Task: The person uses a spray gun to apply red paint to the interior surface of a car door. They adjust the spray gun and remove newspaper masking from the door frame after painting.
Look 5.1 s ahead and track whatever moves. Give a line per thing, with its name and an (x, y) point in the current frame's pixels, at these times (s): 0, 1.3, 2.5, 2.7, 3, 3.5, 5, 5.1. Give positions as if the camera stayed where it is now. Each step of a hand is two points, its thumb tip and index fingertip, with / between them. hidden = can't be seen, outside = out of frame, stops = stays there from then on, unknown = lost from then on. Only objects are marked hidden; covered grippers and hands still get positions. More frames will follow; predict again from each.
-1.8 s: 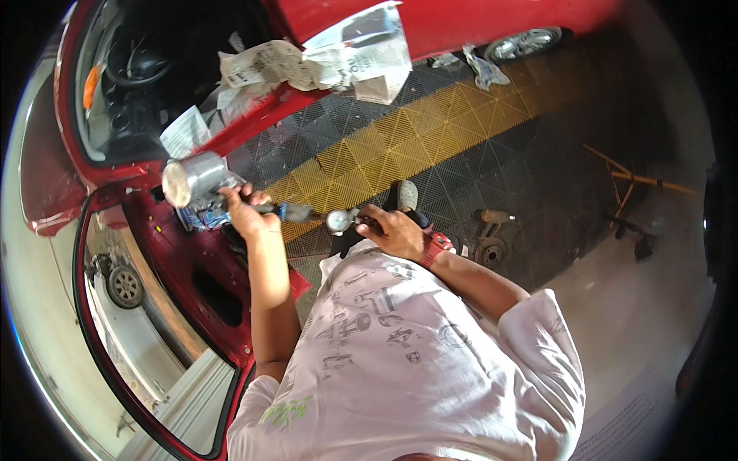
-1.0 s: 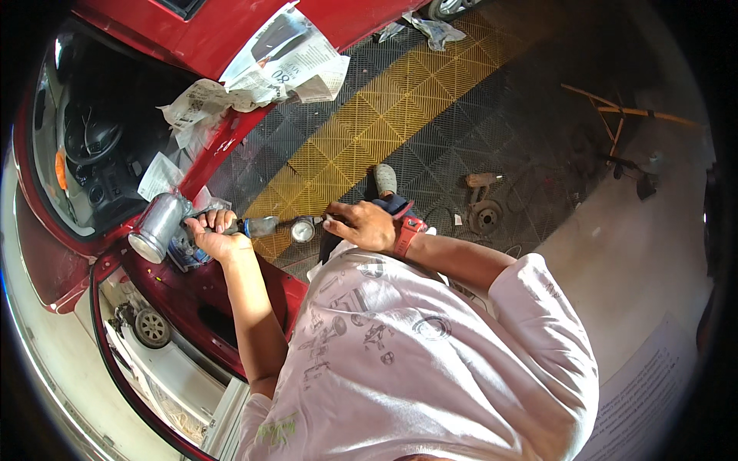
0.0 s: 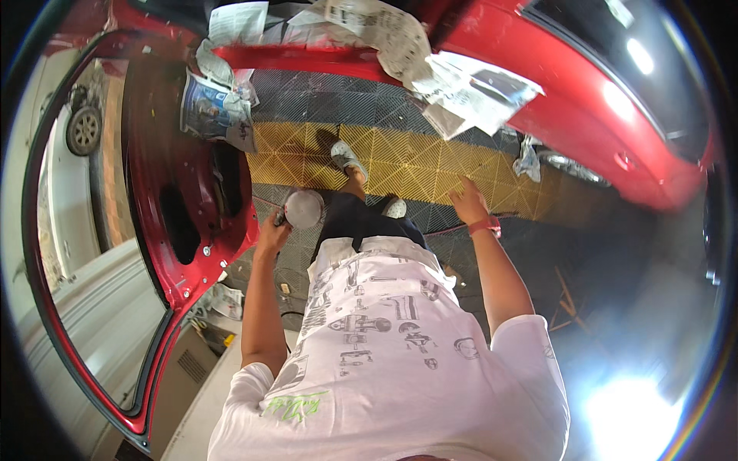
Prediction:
metal spray gun with paint cup: (300, 210) (348, 231) (362, 235) (363, 238) (362, 240) (360, 253) (368, 258) (365, 260)
crumpled black-and-white newspaper sheets: (461, 90) (461, 90) (453, 73) (453, 74) (461, 81) (466, 95) (485, 124) (512, 147)
left hand: (285, 225)/(284, 212) (344, 238)/(338, 237) (359, 243)/(349, 243) (362, 246)/(352, 247) (362, 248)/(353, 250) (356, 261)/(349, 262) (362, 268)/(351, 264) (363, 268)/(353, 266)
right hand: (450, 190)/(460, 176) (369, 39)/(371, 37) (410, 50)/(404, 51) (424, 72)/(407, 65) (438, 86)/(426, 81) (442, 131)/(442, 129) (471, 152)/(470, 151) (494, 182)/(494, 182)

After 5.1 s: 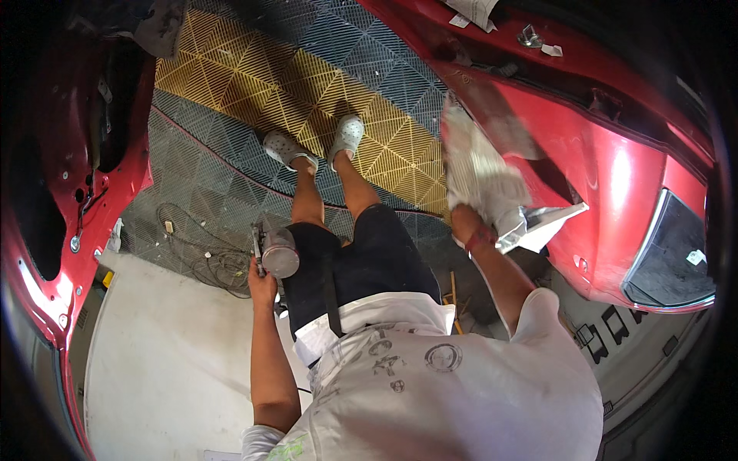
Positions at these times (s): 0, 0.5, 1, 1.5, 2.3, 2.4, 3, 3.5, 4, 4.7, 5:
metal spray gun with paint cup: (276, 252) (255, 244) (252, 237) (222, 252) (251, 248) (249, 252) (225, 239) (223, 233) (247, 215) (259, 206) (269, 203)
crumpled black-and-white newspaper sheets: (490, 190) (451, 304) (492, 237) (488, 164) (488, 164) (488, 164) (488, 164) hidden hidden hidden hidden
newspaper with red paint stripe: (473, 12) (473, 12) (473, 12) (473, 12) outside outside outside outside hidden outside outside
left hand: (272, 266)/(259, 254) (253, 260)/(237, 249) (235, 251)/(227, 236) (220, 267)/(212, 258) (259, 269)/(248, 268) (256, 260)/(246, 261) (233, 255)/(226, 252) (224, 246)/(213, 248) (249, 226)/(238, 230) (259, 214)/(248, 220) (269, 210)/(254, 216)
right hand: (457, 221)/(456, 219) (449, 306)/(447, 299) (456, 247)/(469, 235) (460, 44)/(496, 35) outside/(442, 3) outside outside unknown

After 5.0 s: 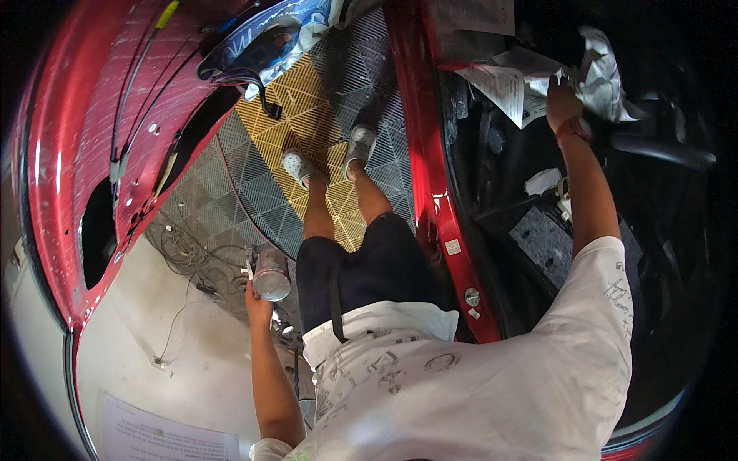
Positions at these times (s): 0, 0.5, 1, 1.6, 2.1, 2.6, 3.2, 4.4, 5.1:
metal spray gun with paint cup: (269, 274) (275, 278) (277, 277) (271, 266) (269, 269) (262, 278) (272, 322) (274, 282) (274, 274)
newspaper with red paint stripe: (525, 81) (496, 44) (489, 32) (509, 29) (542, 94) (513, 132) (250, 214) (218, 263) (218, 263)
left hand: (269, 283)/(252, 273) (277, 286)/(257, 276) (279, 285)/(267, 277) (274, 275)/(264, 267) (270, 278)/(261, 270) (266, 287)/(255, 279) (273, 336)/(266, 330) (283, 292)/(267, 273) (286, 277)/(268, 257)
right hand: (552, 89)/(552, 72) (469, 80)/(472, 51) (483, 48)/(485, 35) (524, 19)/(527, 8) (584, 136)/(582, 125) (538, 237)/(568, 234) (222, 299)/(214, 281) outside (326, 44)/(330, 35)

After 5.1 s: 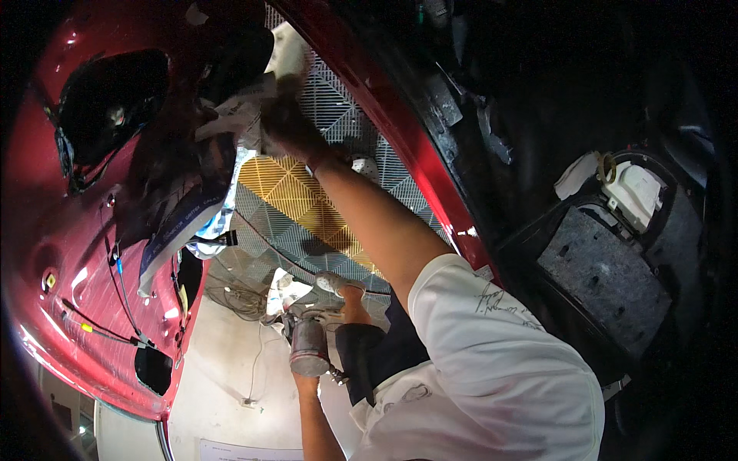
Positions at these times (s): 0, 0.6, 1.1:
metal spray gun with paint cup: (308, 347) (311, 352) (331, 366)
newspaper with blue advertisement: (202, 184) (256, 213) (263, 342)
left hand: (319, 348)/(300, 332) (318, 352)/(303, 341) (333, 374)/(323, 369)
right hand: (266, 119)/(267, 106) (262, 316)/(264, 305) (261, 390)/(267, 381)

